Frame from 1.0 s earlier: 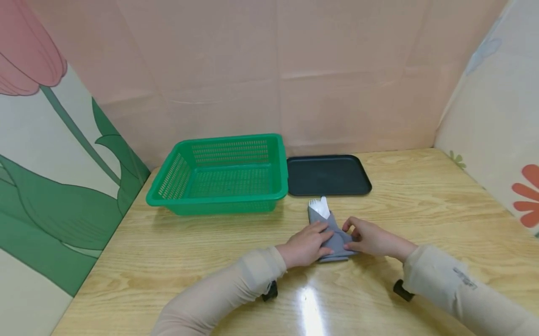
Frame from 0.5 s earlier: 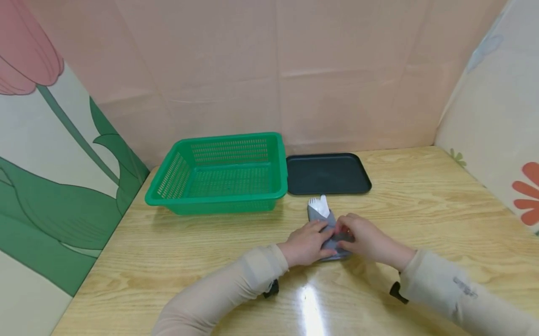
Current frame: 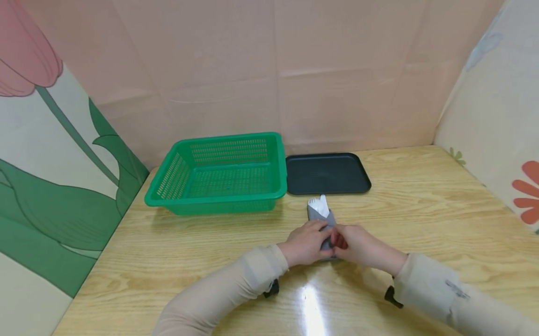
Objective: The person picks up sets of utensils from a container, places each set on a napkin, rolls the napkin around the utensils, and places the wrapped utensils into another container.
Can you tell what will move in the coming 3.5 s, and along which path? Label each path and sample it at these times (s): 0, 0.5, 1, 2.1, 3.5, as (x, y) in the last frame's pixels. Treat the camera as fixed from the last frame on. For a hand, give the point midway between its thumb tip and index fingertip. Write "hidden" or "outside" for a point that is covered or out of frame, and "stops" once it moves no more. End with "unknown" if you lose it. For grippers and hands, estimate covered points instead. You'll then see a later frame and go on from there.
left hand: (345, 241) (345, 240) (345, 241) (330, 232) (332, 223)

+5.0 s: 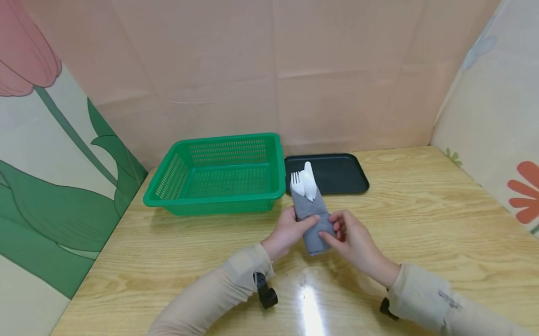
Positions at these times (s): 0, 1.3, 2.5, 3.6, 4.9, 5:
gray napkin bundle with white utensils: (312, 212) (313, 210) (313, 201) (314, 201) (308, 195) (308, 195)
right hand: (336, 228) (333, 228) (336, 220) (339, 216) (335, 227) (335, 227)

